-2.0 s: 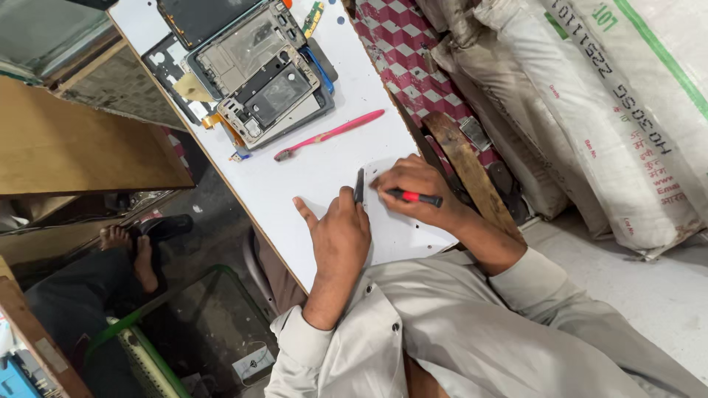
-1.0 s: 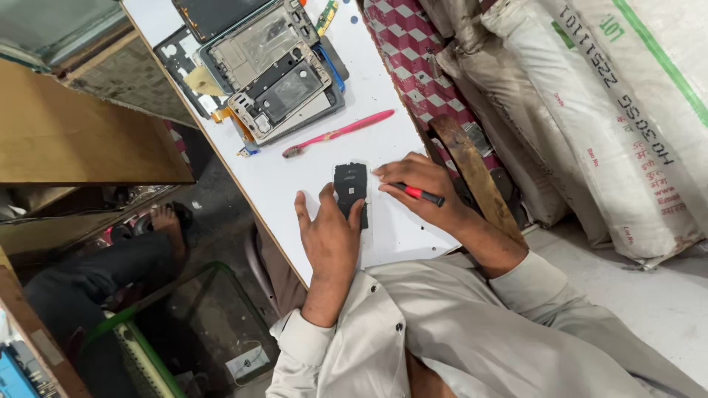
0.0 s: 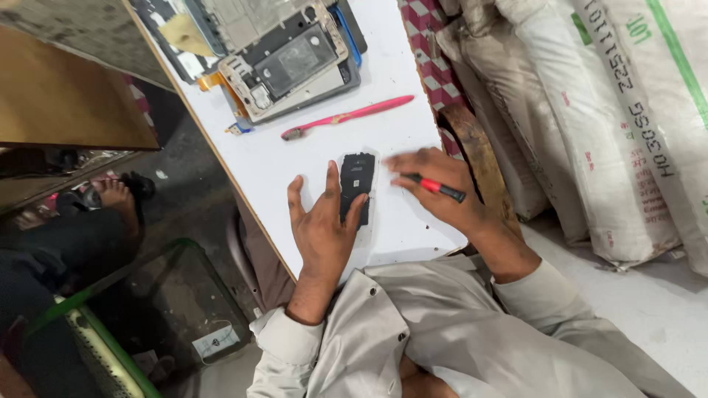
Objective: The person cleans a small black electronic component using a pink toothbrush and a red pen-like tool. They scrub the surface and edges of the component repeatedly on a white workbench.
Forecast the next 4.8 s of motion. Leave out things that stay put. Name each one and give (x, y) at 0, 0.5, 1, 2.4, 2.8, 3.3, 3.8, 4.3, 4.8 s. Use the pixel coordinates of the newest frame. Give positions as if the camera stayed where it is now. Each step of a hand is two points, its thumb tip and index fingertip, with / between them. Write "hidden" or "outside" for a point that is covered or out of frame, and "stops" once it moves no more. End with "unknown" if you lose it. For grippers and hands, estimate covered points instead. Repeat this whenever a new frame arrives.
black and clear phone back panel: (356, 187) (356, 183) (356, 184) (333, 196) (296, 218) (294, 216) (288, 221) (298, 205) (305, 208)
pink toothbrush: (347, 116) (347, 116) (347, 116) (347, 116) (347, 116) (349, 128) (351, 200) (442, 121) (484, 139)
red and black screwdriver: (428, 185) (429, 187) (428, 187) (443, 214) (482, 151) (383, 136) (371, 206) (474, 154) (512, 171)
left hand: (363, 194)/(331, 162) (362, 191)/(328, 159) (363, 193)/(325, 160) (321, 199)/(307, 179) (268, 217)/(275, 210) (263, 215)/(277, 210) (257, 222)/(271, 217) (269, 205)/(280, 203) (277, 207)/(285, 202)
right hand: (390, 186)/(392, 172) (390, 183)/(394, 170) (388, 182)/(391, 173) (419, 191)/(417, 185) (457, 145)/(449, 129) (377, 137)/(357, 126) (363, 210)/(337, 197) (449, 162)/(452, 167) (495, 156)/(491, 160)

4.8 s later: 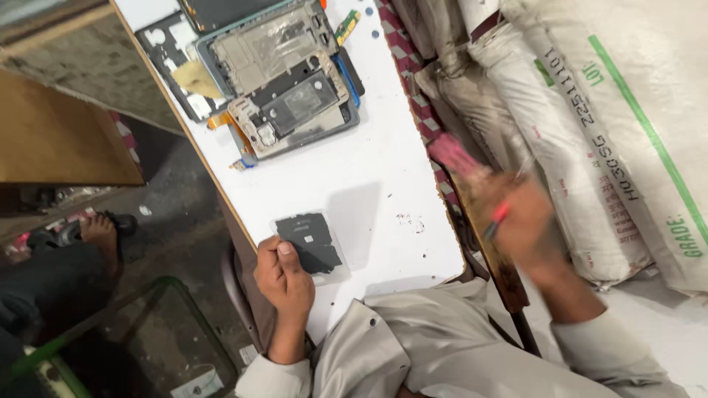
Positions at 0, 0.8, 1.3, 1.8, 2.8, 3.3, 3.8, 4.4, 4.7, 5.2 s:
black and clear phone back panel: (311, 243) (318, 246) (317, 241) (316, 239) (265, 216) (255, 229) (277, 233) (305, 216) (309, 225) (316, 227)
pink toothbrush: (478, 175) (433, 181) (395, 197) (404, 168) (418, 252) (438, 232) (510, 168) (434, 220) (423, 223) (479, 126)
red and black screwdriver: (506, 205) (459, 196) (420, 220) (425, 186) (443, 270) (467, 252) (529, 201) (464, 237) (451, 241) (499, 156)
left hand: (285, 243)/(290, 237) (292, 247)/(292, 241) (295, 242)/(295, 238) (294, 241)/(295, 236) (250, 235)/(247, 227) (250, 249)/(234, 231) (268, 246)/(256, 232) (293, 233)/(278, 223) (295, 234)/(287, 225) (300, 233)/(289, 226)
right hand: (489, 191)/(486, 194) (443, 193)/(440, 189) (407, 211)/(414, 213) (418, 185)/(416, 182) (468, 224)/(469, 232) (439, 238)/(449, 245) (496, 199)/(494, 197) (446, 226)/(455, 234) (433, 230)/(432, 229) (480, 148)/(472, 152)

